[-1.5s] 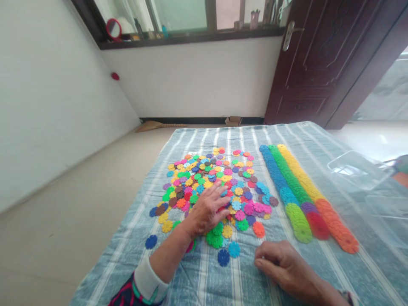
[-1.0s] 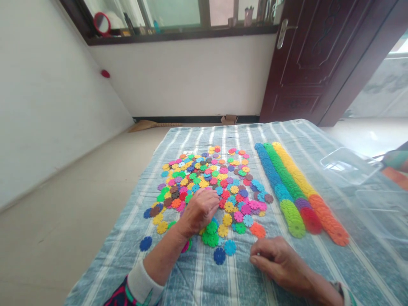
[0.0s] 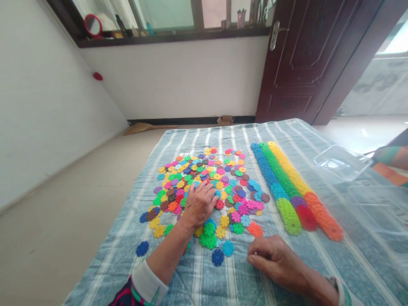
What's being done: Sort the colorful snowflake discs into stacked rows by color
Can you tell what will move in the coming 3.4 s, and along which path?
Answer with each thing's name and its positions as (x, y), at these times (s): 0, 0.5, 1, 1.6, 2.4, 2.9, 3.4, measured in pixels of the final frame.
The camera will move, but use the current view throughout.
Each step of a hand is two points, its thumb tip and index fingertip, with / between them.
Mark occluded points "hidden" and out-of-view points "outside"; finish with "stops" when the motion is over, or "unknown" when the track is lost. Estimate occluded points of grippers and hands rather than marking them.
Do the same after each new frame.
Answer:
left hand: (217, 198)/(219, 193) (230, 222)/(234, 217) (236, 220)/(243, 213) (238, 222)/(242, 221) (241, 238)/(243, 231) (174, 202)/(177, 198) (158, 200)/(157, 199)
right hand: (249, 259)/(253, 269) (249, 258)/(252, 268) (250, 258)/(252, 268) (248, 257)/(252, 267) (247, 255)/(253, 265) (239, 217)/(237, 200) (235, 198)/(244, 186)

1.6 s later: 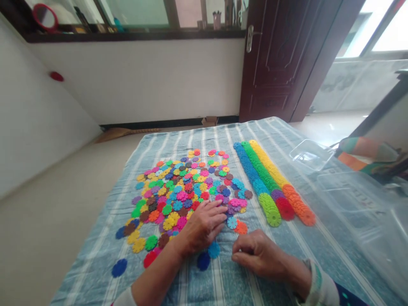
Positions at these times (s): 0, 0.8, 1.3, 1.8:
pile of colorful snowflake discs: (185, 199) (182, 202) (184, 209) (181, 207)
left hand: (223, 225)/(228, 222) (227, 240)/(228, 233) (154, 213)/(158, 209) (136, 213)/(136, 213)
right hand: (234, 259)/(238, 268) (232, 257)/(239, 266) (225, 219)/(222, 202) (220, 200)/(228, 187)

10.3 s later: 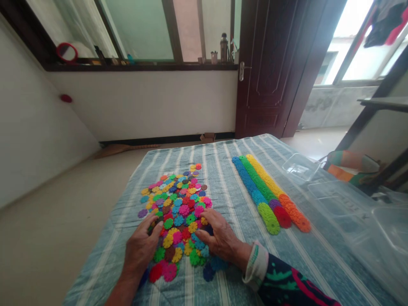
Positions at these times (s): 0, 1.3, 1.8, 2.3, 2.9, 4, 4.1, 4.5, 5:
pile of colorful snowflake discs: (178, 219) (183, 229) (180, 234) (185, 234) stops
right hand: (195, 235)/(197, 219) (195, 240)/(192, 232) (189, 252)/(183, 251) (210, 206)/(207, 206) (209, 207)/(208, 204) (208, 211)/(204, 207) (208, 211)/(206, 209) (207, 209)/(206, 206) (204, 210)/(203, 208)

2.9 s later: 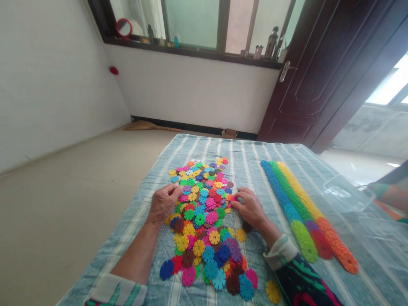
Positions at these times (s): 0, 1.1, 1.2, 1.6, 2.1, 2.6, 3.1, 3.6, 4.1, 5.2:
left hand: (182, 188)/(182, 194) (183, 187)/(183, 192) (183, 187)/(183, 192) (183, 187)/(183, 193) (189, 188)/(188, 188) (213, 209)/(211, 202) (210, 200)/(211, 203) (212, 204)/(211, 203) (212, 204)/(211, 204) (207, 201)/(212, 204)

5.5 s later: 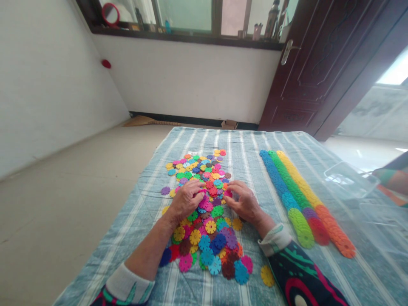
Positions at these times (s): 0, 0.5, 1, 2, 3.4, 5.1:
pink snowflake disc: (228, 194) (228, 194) (220, 195) (227, 192) (220, 195) (252, 153)
pink snowflake disc: (203, 195) (203, 194) (216, 196) hidden hidden hidden
left hand: (203, 192)/(208, 195) (203, 191)/(207, 194) (217, 191)/(220, 201) (203, 193)/(204, 196) (221, 194)/(224, 196) unknown
right hand: (225, 195)/(224, 193) (225, 195)/(224, 193) (217, 198)/(215, 193) (220, 196)/(222, 191) (215, 198)/(216, 198) (251, 153)/(252, 151)

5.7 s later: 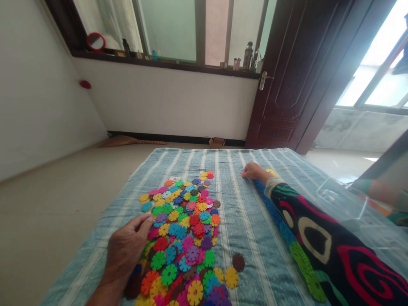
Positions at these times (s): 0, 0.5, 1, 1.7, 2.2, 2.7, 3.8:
right hand: (242, 174)/(244, 171) (243, 174)/(247, 174) (229, 183)/(229, 180) (212, 206)/(214, 207) (203, 202)/(205, 202) (205, 203)/(206, 202) (208, 207)/(207, 206)

